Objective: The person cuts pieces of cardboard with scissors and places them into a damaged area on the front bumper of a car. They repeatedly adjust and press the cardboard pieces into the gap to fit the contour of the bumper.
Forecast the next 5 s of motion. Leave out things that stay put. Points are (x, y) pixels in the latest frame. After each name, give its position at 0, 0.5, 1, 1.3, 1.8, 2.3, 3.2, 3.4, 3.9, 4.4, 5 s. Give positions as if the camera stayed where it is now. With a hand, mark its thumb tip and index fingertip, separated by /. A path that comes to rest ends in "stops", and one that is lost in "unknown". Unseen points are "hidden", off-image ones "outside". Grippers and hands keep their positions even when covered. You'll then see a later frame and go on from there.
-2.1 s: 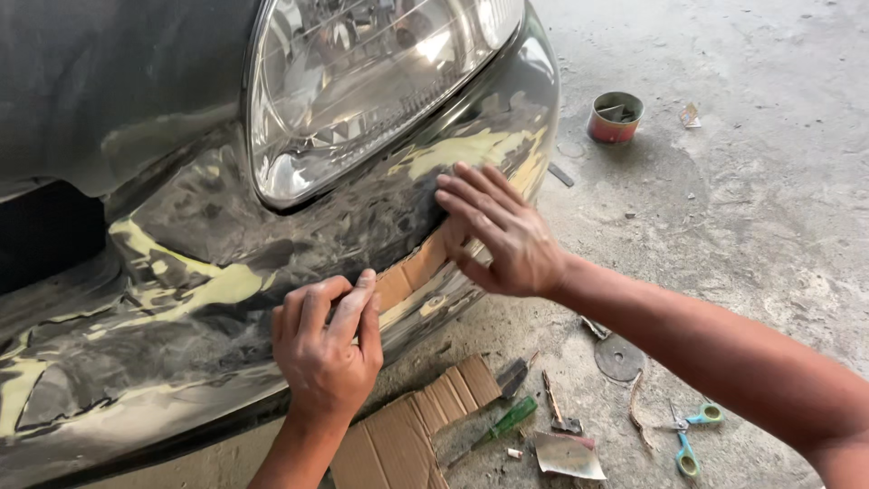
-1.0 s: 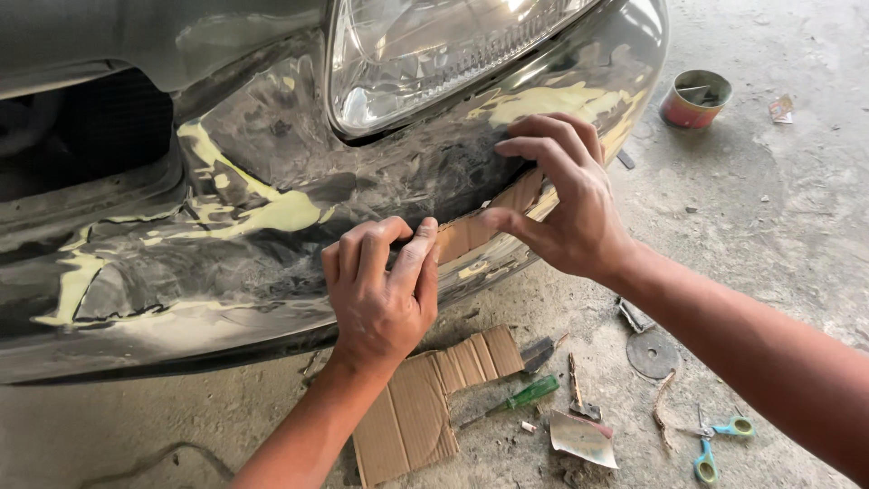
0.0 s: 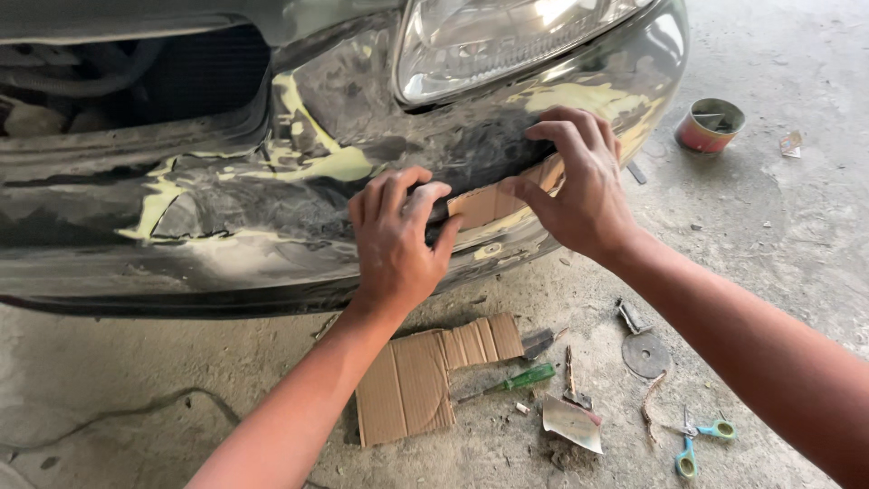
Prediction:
small brown cardboard strip: (497, 200) (485, 207) (484, 204) (485, 204) (540, 262) (595, 329) (624, 376) (629, 378) (631, 383) (642, 394) (648, 402)
blue-handled scissors: (693, 437) (693, 437) (693, 437) (693, 437) (693, 437) (693, 437) (662, 392) (662, 396) (660, 408) (674, 406) (678, 405)
left hand: (463, 226)/(445, 200) (452, 237)/(442, 202) (462, 222)/(441, 213) (461, 219)/(442, 209) (525, 273)/(516, 265) (578, 322)/(576, 316) (617, 352)/(618, 348) (622, 355)/(622, 353) (627, 357)/(625, 361) (640, 368)/(637, 376) (647, 374)/(648, 382)
right hand: (503, 193)/(535, 140) (502, 198)/(500, 189) (503, 193)/(501, 189) (502, 194)/(499, 189) (562, 271)/(564, 258) (695, 476)/(717, 437) (673, 417)/(620, 401) (665, 419)/(624, 403) (652, 432)/(627, 418) (667, 429)/(633, 409) (670, 427)/(643, 413)

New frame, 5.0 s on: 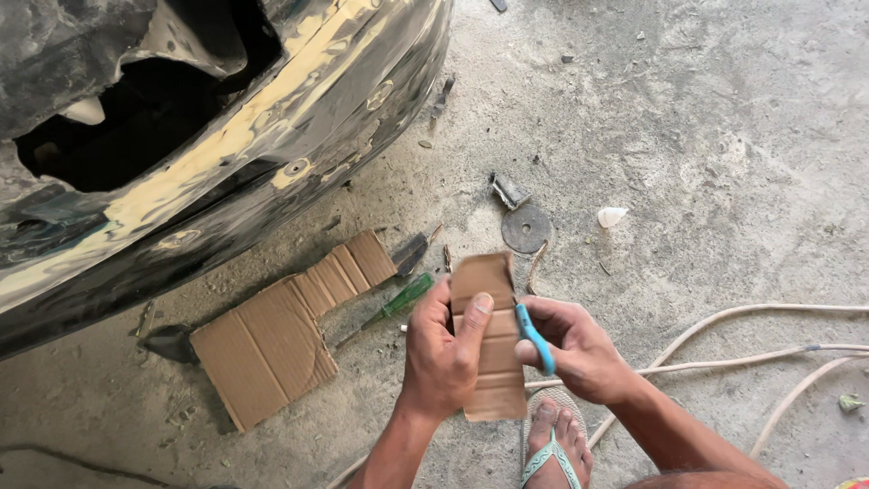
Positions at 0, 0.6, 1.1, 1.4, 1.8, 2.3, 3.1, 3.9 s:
small brown cardboard strip: (493, 337) (493, 348) (475, 314) (362, 229) (206, 75) (152, 103) (137, 97) outside
blue-handled scissors: (528, 327) (530, 320) (525, 277) (545, 276) stops
left hand: (487, 303)/(494, 307) (491, 310)/(498, 308) (455, 297)/(457, 290) (338, 258)/(340, 270) outside outside outside/(2, 159) (261, 19)/outside
right hand: (520, 360)/(497, 339) (523, 360)/(501, 335) (559, 320)/(550, 266) (510, 248)/(508, 186) (292, 42)/(254, 16) (279, 47)/(264, 43) unknown

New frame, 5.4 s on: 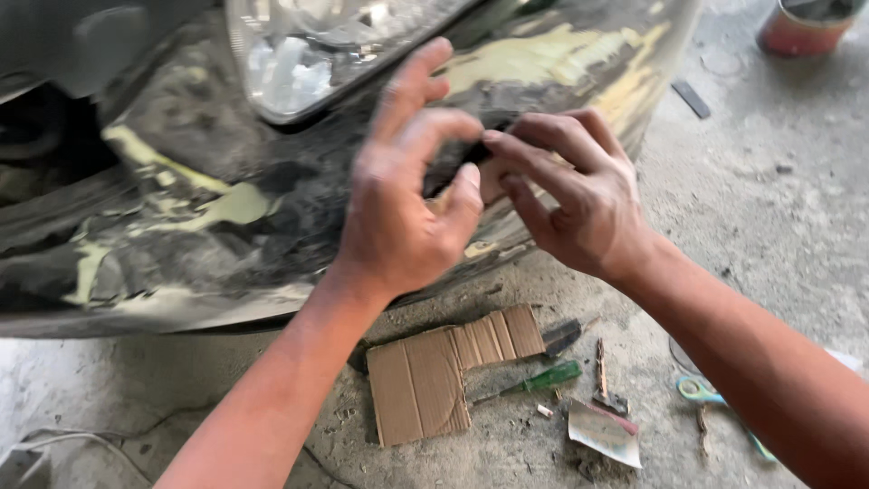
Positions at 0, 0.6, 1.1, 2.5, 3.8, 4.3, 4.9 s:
small brown cardboard strip: (489, 181) (407, 220) (394, 225) (541, 355) (617, 430) (620, 448) (649, 464)
blue-handled scissors: (720, 405) (720, 405) (720, 405) (720, 405) (685, 428) (647, 393) (665, 425)
left hand: (461, 180)/(472, 151) (367, 235)/(368, 234) (354, 246)/(352, 240) (559, 337)/(564, 335) (630, 403)/(632, 403) (644, 431)/(644, 434) (661, 469)/(649, 476)
right hand: (509, 181)/(496, 140) (447, 212)/(427, 205) (432, 214)/(421, 202) (692, 375)/(716, 366) (685, 432)/(674, 426) (673, 441)/(659, 422) (661, 463)/(647, 447)

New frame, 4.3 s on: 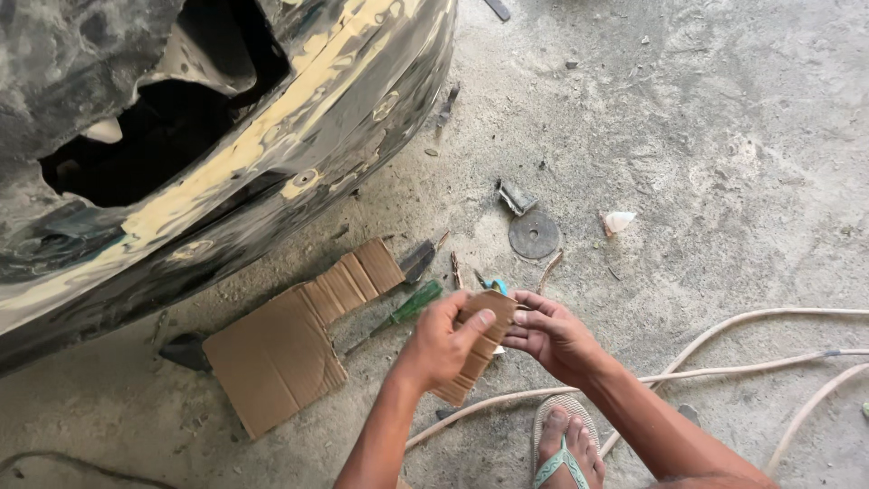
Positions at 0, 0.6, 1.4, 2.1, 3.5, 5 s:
small brown cardboard strip: (478, 346) (503, 351) (459, 334) (452, 342) (455, 366) (471, 351)
blue-handled scissors: (496, 287) (512, 310) (513, 345) (508, 350) (506, 353) (525, 341)
left hand: (495, 323)/(496, 326) (513, 351)/(505, 362) (466, 320)/(452, 339) (466, 324)/(451, 343) (479, 346)/(468, 365) (486, 344)/(462, 361)
right hand: (522, 321)/(509, 309) (515, 345)/(501, 335) (524, 397)/(499, 365) (509, 397)/(497, 370) (504, 395)/(499, 375) (520, 395)/(522, 360)

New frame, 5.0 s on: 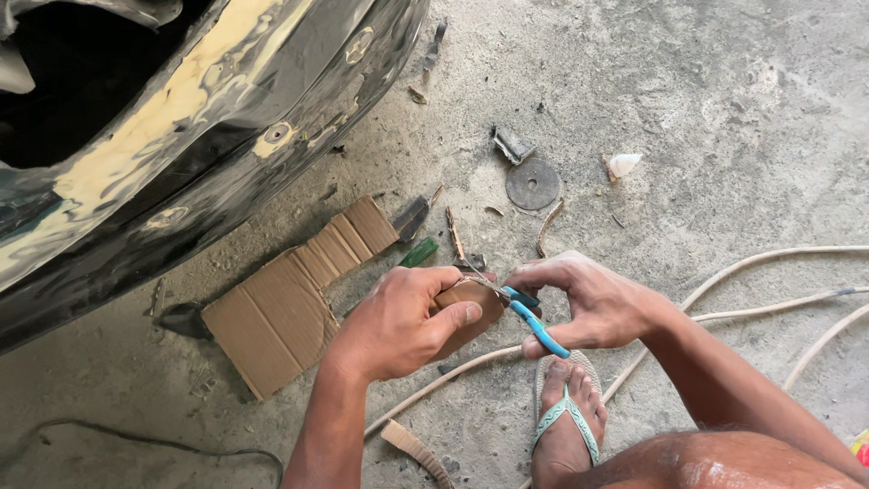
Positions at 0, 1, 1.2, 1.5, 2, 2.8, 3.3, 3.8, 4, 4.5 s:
small brown cardboard strip: (464, 318) (453, 329) (465, 335) (471, 328) (445, 293) (83, 24) (11, 35) (37, 42) (31, 43) (37, 53)
blue-handled scissors: (520, 307) (554, 289) (525, 322) (519, 314) (539, 249) (547, 256) stops
left hand: (480, 311)/(456, 329) (468, 328)/(442, 340) (479, 332)/(448, 345) (479, 330)/(447, 345) (463, 286)/(454, 294) outside outside outside outside outside
right hand: (516, 363)/(520, 325) (542, 322)/(529, 281) (530, 374)/(504, 320) (527, 374)/(503, 321) (549, 298)/(537, 233) outside outside/(178, 3) outside outside outside

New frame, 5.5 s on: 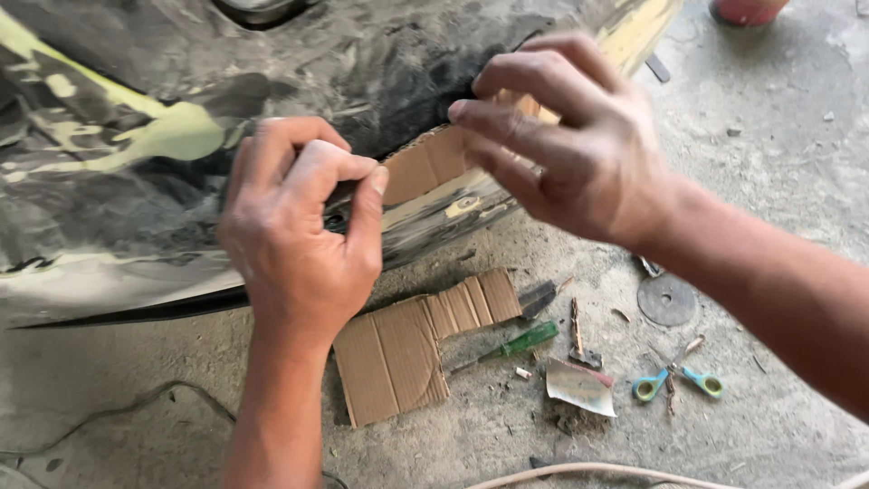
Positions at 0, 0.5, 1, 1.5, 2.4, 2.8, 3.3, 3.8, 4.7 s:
small brown cardboard strip: (441, 156) (431, 164) (399, 160) (387, 156) (435, 166) (448, 157) (453, 169) (459, 161) (469, 151)
left hand: (376, 171)/(369, 185) (366, 172)/(345, 198) (361, 189)/(342, 163) (355, 179)/(335, 160) (402, 200)/(388, 172) (422, 190)/(390, 201) (409, 180)/(393, 190) (407, 172)/(393, 189) (403, 170)/(379, 200)
right hand: (471, 135)/(465, 108) (456, 154)/(453, 121) (420, 172)/(416, 128) (416, 164)/(418, 133) (452, 168)/(464, 164) (463, 152)/(470, 141) (478, 119)/(473, 129) (493, 109)/(489, 115) (513, 88)/(510, 109)

